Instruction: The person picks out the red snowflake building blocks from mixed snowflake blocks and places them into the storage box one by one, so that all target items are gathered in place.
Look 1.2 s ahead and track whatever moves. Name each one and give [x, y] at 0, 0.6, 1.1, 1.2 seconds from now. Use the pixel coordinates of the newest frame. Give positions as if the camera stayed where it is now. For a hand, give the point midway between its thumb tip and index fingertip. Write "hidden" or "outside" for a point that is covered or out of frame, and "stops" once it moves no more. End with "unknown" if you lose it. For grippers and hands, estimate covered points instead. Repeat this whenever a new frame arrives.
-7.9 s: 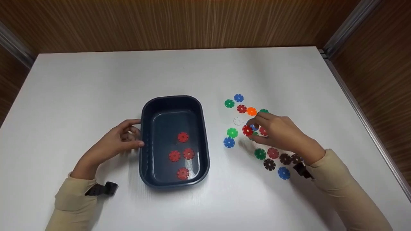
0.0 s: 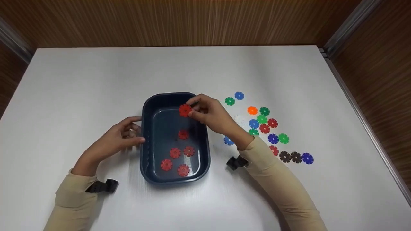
red snowflake block: [185, 110] [166, 136] stops
right hand: [192, 108] [181, 119] [192, 118] [198, 117]

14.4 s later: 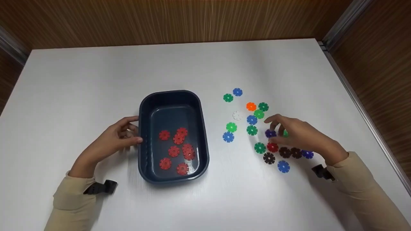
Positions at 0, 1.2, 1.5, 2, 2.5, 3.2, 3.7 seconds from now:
red snowflake block: [272, 147] [273, 147] [272, 147] [270, 146] [256, 140] [215, 138] [197, 146]
right hand: [271, 132] [279, 147] [278, 148] [277, 146] [261, 141] [220, 138] [203, 144]

